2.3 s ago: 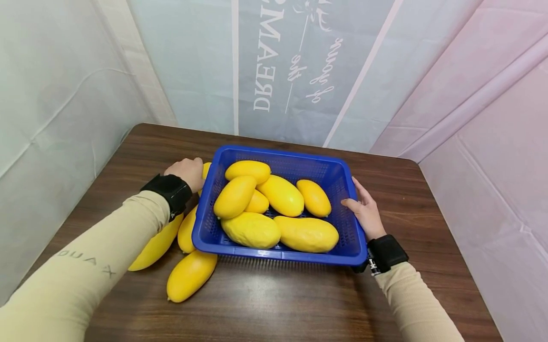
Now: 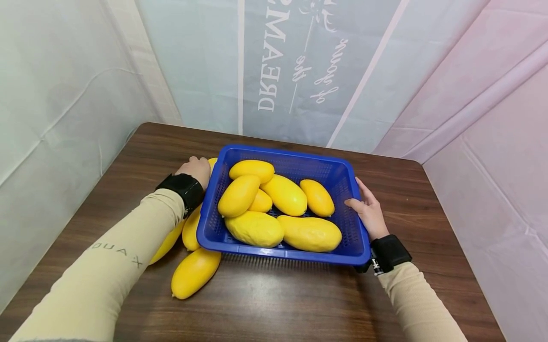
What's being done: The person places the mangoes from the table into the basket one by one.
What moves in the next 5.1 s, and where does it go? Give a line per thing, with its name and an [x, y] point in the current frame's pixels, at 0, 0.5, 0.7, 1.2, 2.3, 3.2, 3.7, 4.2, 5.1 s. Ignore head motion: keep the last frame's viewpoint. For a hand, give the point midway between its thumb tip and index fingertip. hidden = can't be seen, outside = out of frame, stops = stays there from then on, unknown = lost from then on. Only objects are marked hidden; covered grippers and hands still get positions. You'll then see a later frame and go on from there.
small yellow mango: [210, 168] [208, 162] [205, 158] [203, 155] [218, 146] [255, 162] [270, 174] [270, 180] [275, 186]
left hand: [207, 170] [205, 168] [204, 166] [202, 163] [216, 150] [255, 168] [269, 179] [269, 188] [273, 193]

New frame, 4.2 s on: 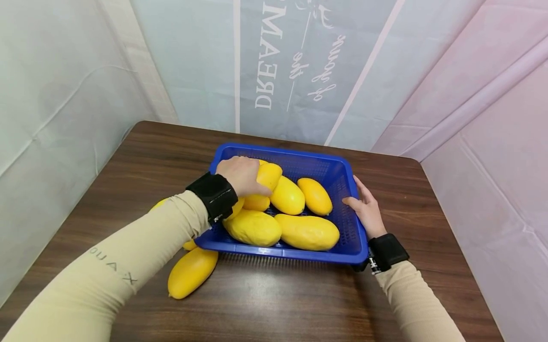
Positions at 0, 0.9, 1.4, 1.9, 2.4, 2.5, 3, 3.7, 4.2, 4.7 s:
small yellow mango: [266, 179] [271, 185] [274, 188] [276, 189] [276, 190] [276, 191] [279, 196] [280, 199] [281, 201] [281, 205]
left hand: [266, 186] [270, 192] [275, 189] [275, 195] [275, 196] [276, 196] [281, 198] [284, 199] [286, 202] [289, 200]

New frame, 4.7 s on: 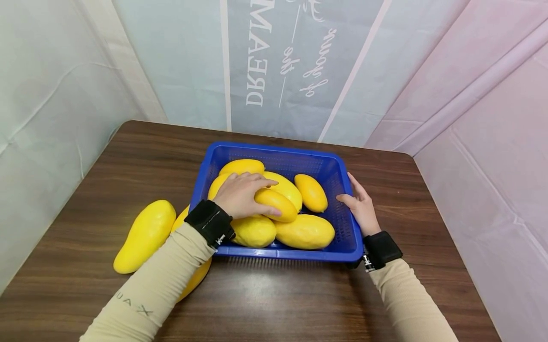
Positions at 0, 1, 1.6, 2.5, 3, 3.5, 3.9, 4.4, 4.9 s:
large yellow mango: [145, 235] [145, 235] [145, 235] [145, 235] [145, 235] [145, 240] [147, 239] [144, 230] [155, 212]
left hand: [283, 199] [277, 184] [258, 167] [184, 167] [160, 198] [153, 214] [151, 219] [149, 210] [156, 193]

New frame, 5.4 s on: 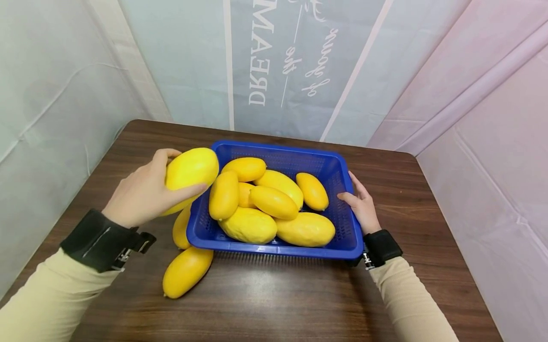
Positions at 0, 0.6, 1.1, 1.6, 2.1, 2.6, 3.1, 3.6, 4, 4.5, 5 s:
large yellow mango: [186, 179] [231, 161] [257, 163] [271, 161] [280, 158] [282, 156] [289, 163] stops
left hand: [191, 168] [237, 152] [266, 158] [280, 157] [290, 153] [293, 151] [301, 160] [303, 166] [300, 167] [300, 165] [304, 169]

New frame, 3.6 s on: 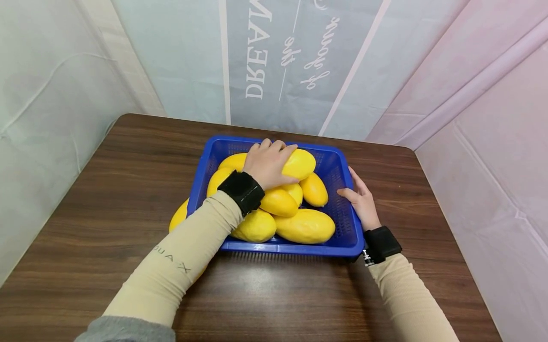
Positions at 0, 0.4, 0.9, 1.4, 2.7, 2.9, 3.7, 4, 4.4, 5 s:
left hand: [302, 162] [299, 163] [299, 161] [304, 165] [258, 182] [246, 184] [198, 180] [190, 188] [190, 197] [195, 207]

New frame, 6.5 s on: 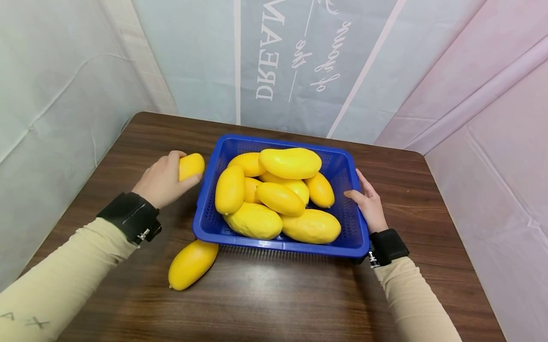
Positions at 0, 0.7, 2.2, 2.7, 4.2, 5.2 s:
small yellow mango: [188, 168] [217, 164] [256, 205] [254, 213] [247, 219] [243, 220]
left hand: [192, 165] [224, 161] [259, 209] [259, 216] [252, 222] [239, 226]

